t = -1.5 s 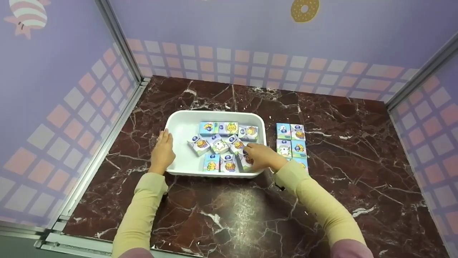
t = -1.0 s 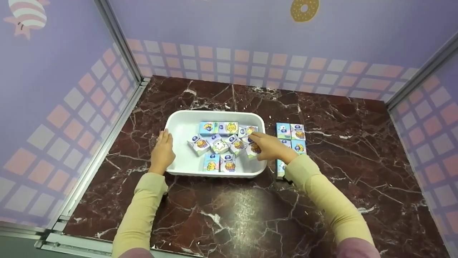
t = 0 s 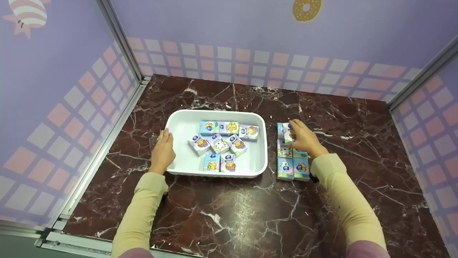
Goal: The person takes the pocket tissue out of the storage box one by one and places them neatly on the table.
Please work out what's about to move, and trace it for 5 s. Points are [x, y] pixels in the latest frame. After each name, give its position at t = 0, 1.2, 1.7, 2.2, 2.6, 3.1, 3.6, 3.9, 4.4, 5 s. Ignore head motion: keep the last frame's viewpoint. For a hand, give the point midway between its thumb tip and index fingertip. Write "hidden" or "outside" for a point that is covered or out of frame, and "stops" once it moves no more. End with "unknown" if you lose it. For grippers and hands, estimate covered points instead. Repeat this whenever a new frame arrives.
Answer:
purple and white tissue pack: [290, 133] [314, 132] stops
right hand: [289, 129] [315, 129] [315, 131] [314, 133] [312, 135] [309, 134] [307, 123] [292, 118] [268, 126] [241, 149]

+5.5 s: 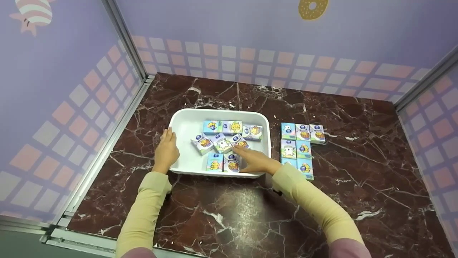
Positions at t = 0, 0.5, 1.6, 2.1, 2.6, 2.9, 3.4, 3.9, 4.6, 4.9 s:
purple and white tissue pack: [231, 163] [231, 163] [237, 157] [255, 141] [278, 135] [291, 135] [309, 140] [318, 144] [318, 151] [318, 151]
right hand: [233, 157] [230, 161] [236, 153] [255, 139] [278, 133] [291, 133] [307, 136] [319, 141] [319, 146] [318, 147]

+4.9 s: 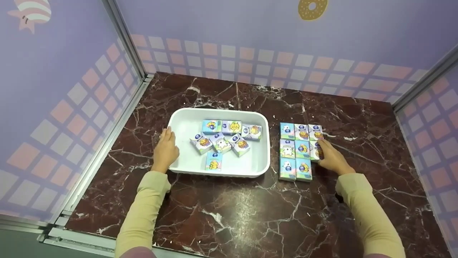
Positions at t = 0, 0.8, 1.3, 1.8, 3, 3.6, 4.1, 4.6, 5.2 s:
right hand: [317, 147] [307, 139] [283, 135] [258, 136] [243, 138] [237, 143] [237, 142] [238, 142] [245, 134]

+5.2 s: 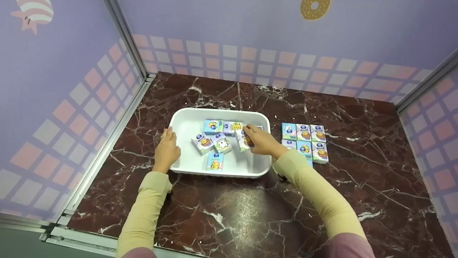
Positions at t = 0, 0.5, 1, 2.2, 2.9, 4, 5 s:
purple and white tissue pack: [244, 140] [257, 136] [277, 137] [313, 154] [321, 164] [321, 170] [321, 171]
right hand: [246, 135] [256, 134] [275, 134] [311, 152] [320, 161] [319, 168] [315, 158]

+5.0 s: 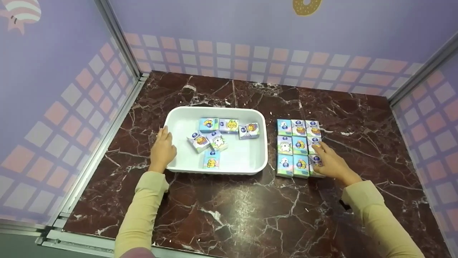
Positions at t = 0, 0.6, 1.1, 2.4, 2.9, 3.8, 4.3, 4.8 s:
blue tissue pack with yellow cartoon: [212, 160] [212, 160] [212, 160] [212, 160] [212, 160] [212, 160] [225, 160] [230, 160]
purple and white tissue pack: [199, 141] [199, 141] [199, 141] [199, 141] [199, 141] [200, 140] [212, 143] [215, 145]
tissue pack with white cat cartoon: [218, 140] [218, 140] [218, 140] [218, 140] [218, 140] [218, 140] [229, 137] [231, 139]
left hand: [168, 137] [168, 137] [168, 137] [170, 137] [178, 138] [197, 146] [212, 149] [216, 149]
right hand: [310, 153] [280, 140] [250, 146] [249, 163] [249, 162] [244, 155] stops

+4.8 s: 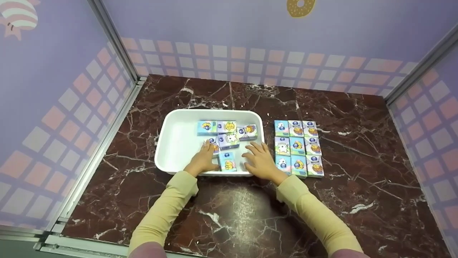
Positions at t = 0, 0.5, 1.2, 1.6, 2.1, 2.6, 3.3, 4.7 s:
blue tissue pack with yellow cartoon: [228, 162] [230, 162] [230, 162] [230, 162] [231, 161] [234, 159] [263, 139] [326, 132]
left hand: [214, 151] [217, 154] [214, 152] [211, 148] [211, 147] [210, 146] [174, 141] [166, 144]
right hand: [241, 156] [241, 157] [238, 158] [233, 158] [231, 157] [233, 156] [265, 133] [329, 128]

